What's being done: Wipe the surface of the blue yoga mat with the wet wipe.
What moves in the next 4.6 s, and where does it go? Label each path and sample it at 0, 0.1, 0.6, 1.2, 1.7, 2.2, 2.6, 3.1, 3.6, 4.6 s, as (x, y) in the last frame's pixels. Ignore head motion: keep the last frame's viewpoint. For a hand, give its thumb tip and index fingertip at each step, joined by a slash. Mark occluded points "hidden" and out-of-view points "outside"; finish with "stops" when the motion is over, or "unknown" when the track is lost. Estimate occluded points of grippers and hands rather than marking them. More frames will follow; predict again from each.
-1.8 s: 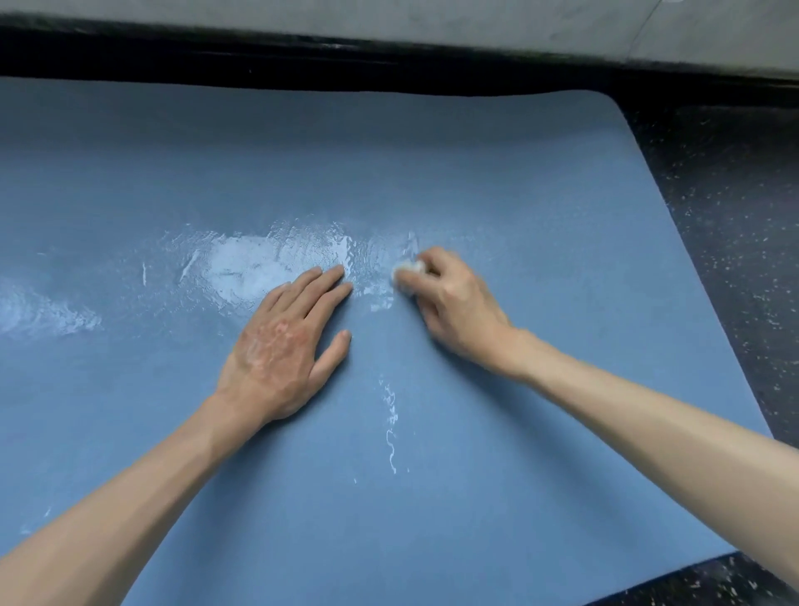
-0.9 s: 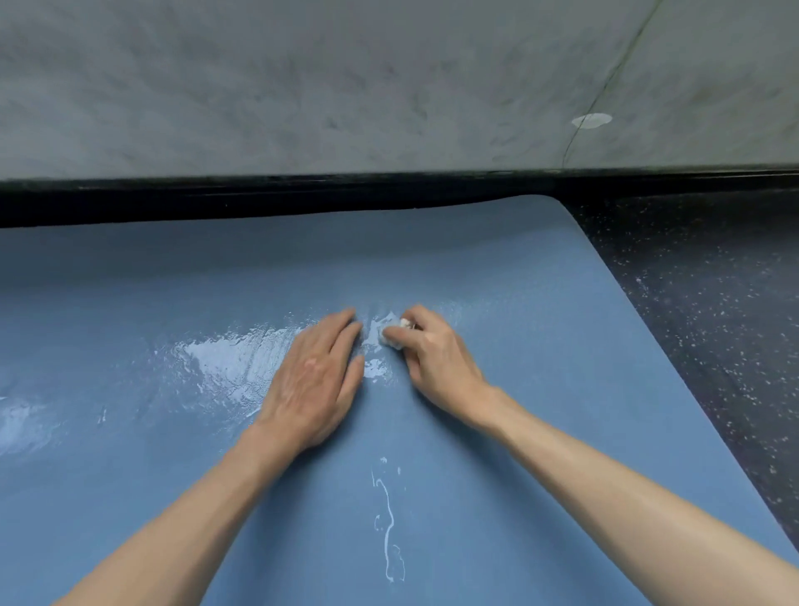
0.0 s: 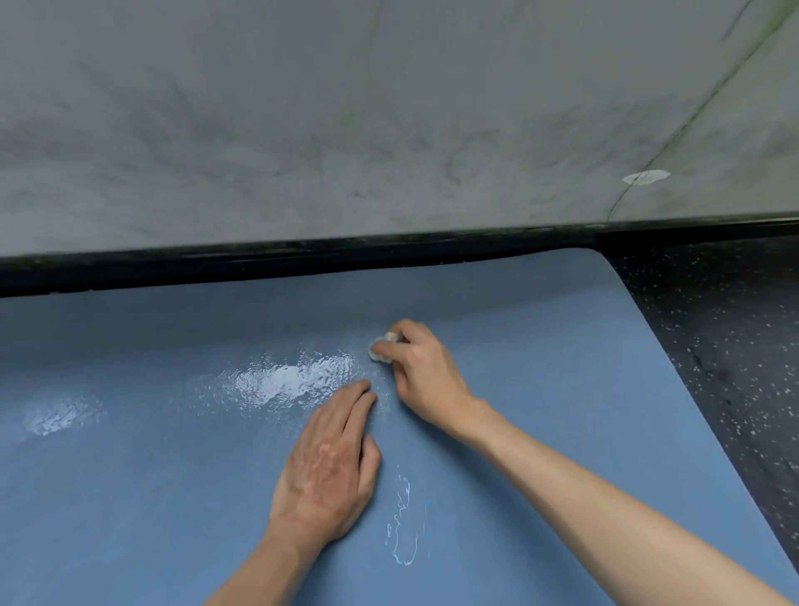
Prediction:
crumpled white wet wipe: (382, 346) (385, 381) (379, 343) (379, 285) (398, 303) (421, 405) (435, 448) (465, 586) outside outside
left hand: (365, 434)/(370, 398) (365, 434)/(370, 395) (367, 437)/(369, 400) (367, 434)/(370, 397) (366, 436)/(367, 396) (366, 434)/(367, 395) (370, 434)/(369, 395) (368, 441)/(369, 403) (358, 550)/(360, 489) (357, 557)/(361, 494)
right hand: (400, 350)/(379, 358) (400, 382)/(380, 389) (392, 348)/(375, 355) (389, 291)/(370, 289) (410, 306)/(393, 312) (428, 407)/(415, 409) (441, 452)/(428, 451) (479, 587)/(458, 588) outside outside

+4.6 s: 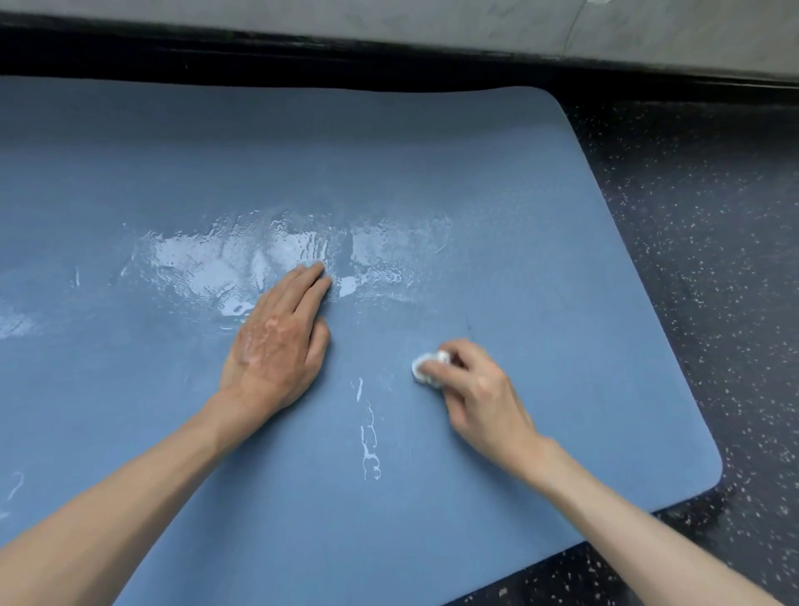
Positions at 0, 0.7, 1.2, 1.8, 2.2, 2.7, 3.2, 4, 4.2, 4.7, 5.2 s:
crumpled white wet wipe: (429, 367) (465, 559) (486, 502) (459, 336) (450, 305) (449, 298) (450, 299) (415, 189) (439, 287) (395, 183) (376, 130)
left hand: (318, 315)/(321, 278) (319, 315)/(322, 278) (322, 311)/(323, 276) (317, 309)/(318, 277) (319, 308)/(318, 280) (323, 306)/(320, 282) (348, 305)/(334, 286) (390, 304)/(376, 278) (391, 304)/(377, 279) (394, 303)/(382, 272) (391, 307)/(377, 281)
right hand: (446, 367)/(425, 367) (472, 552)/(458, 568) (493, 495)/(472, 505) (476, 333)/(456, 337) (467, 304)/(451, 306) (458, 308)/(446, 299) (459, 308)/(449, 308) (416, 200)/(416, 203) (446, 303)/(438, 306) (411, 190)/(394, 189) (389, 135)/(375, 139)

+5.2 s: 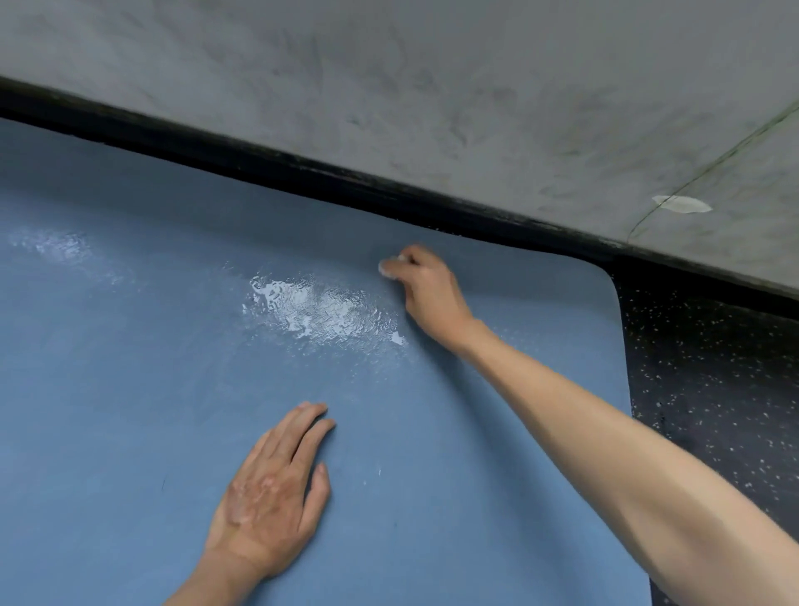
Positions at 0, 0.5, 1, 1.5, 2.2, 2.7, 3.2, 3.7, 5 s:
crumpled white wet wipe: (392, 266) (401, 252) (404, 271) (402, 294) (417, 332) (435, 371) (443, 463) (425, 552) outside
left hand: (320, 467)/(326, 425) (322, 465)/(328, 422) (324, 467)/(330, 428) (378, 323)/(373, 323) (377, 325)/(373, 321) (378, 328)/(374, 321) (370, 465)/(385, 403) (370, 468)/(382, 409) outside
right hand: (402, 275)/(390, 273) (411, 266)/(399, 268) (416, 285)/(400, 285) (416, 306)/(399, 305) (417, 335)/(409, 334) (442, 382)/(426, 374) (449, 470)/(441, 465) (430, 569)/(419, 554) outside

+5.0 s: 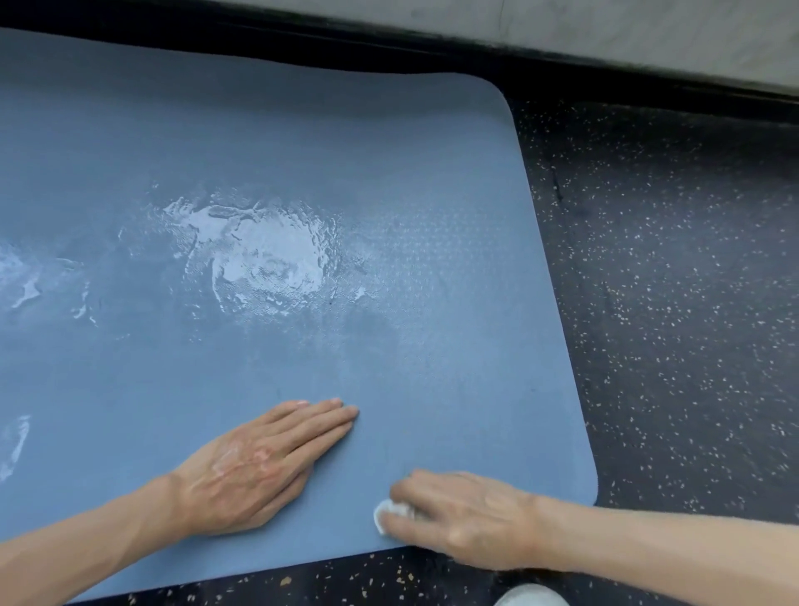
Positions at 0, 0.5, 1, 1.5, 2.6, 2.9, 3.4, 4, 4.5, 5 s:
crumpled white wet wipe: (392, 516) (421, 462) (426, 339) (415, 269) (394, 130) (405, 88) (415, 109) (424, 117) (422, 141) (439, 243)
left hand: (310, 462)/(347, 417) (361, 460)/(392, 425) (377, 326)/(385, 293) (369, 246)/(370, 225) (350, 156)/(345, 149) (350, 157)/(346, 151) (351, 158)/(346, 150) (350, 157)/(338, 127) stops
right hand: (392, 565)/(380, 537) (417, 497)/(429, 468) (428, 362)/(415, 345) (426, 268)/(408, 273) (405, 127)/(389, 139) (418, 95)/(401, 100) (437, 118)/(415, 112) (442, 131)/(421, 124) (435, 142)/(419, 147) (449, 243)/(432, 241)

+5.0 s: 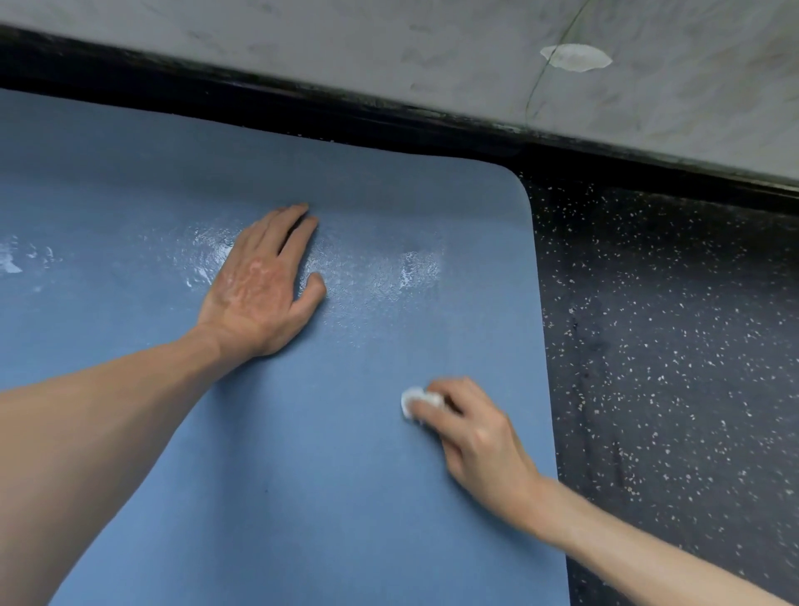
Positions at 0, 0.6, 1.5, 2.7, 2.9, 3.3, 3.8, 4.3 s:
crumpled white wet wipe: (419, 402) (423, 371) (407, 494) outside outside outside outside outside
left hand: (317, 273)/(307, 221) (317, 272)/(306, 218) (314, 277)/(304, 225) (325, 391)/(326, 341) (337, 449)/(349, 394) (367, 560)/(397, 506) (367, 562)/(397, 508) (370, 568)/(400, 514)
right hand: (432, 404)/(411, 398) (435, 370)/(417, 366) (421, 498)/(401, 495) outside outside outside outside outside

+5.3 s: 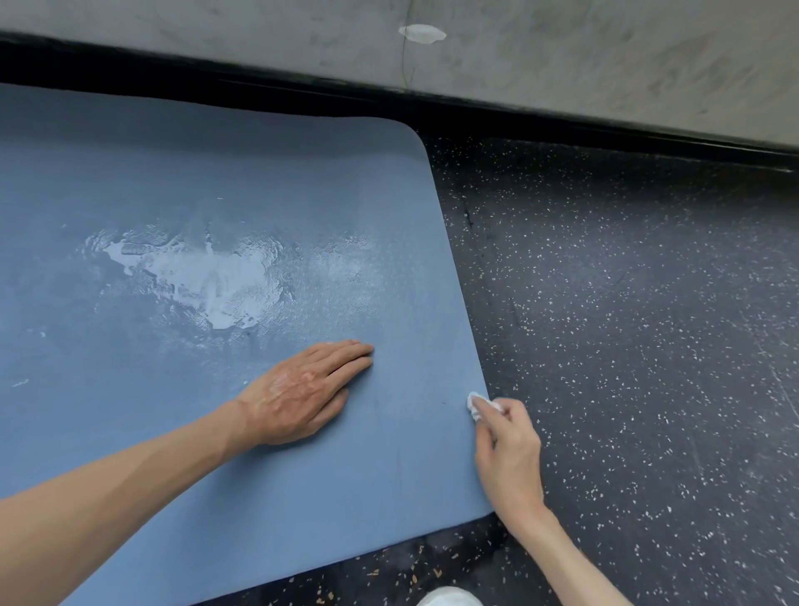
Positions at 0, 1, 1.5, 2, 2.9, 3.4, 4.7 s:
crumpled white wet wipe: (481, 405) (407, 380) (434, 331) (461, 293) (418, 252) (393, 255) (384, 153)
left hand: (347, 384)/(365, 357) (347, 383)/(365, 358) (337, 301)/(344, 276) (281, 227)/(278, 204) (271, 230)/(268, 209) (273, 228)/(268, 210) (274, 234)/(271, 218)
right hand: (477, 413)/(471, 400) (406, 388)/(396, 377) (430, 340)/(423, 329) (458, 301)/(452, 288) (412, 256)/(407, 252) (393, 247)/(386, 258) (389, 158)/(379, 157)

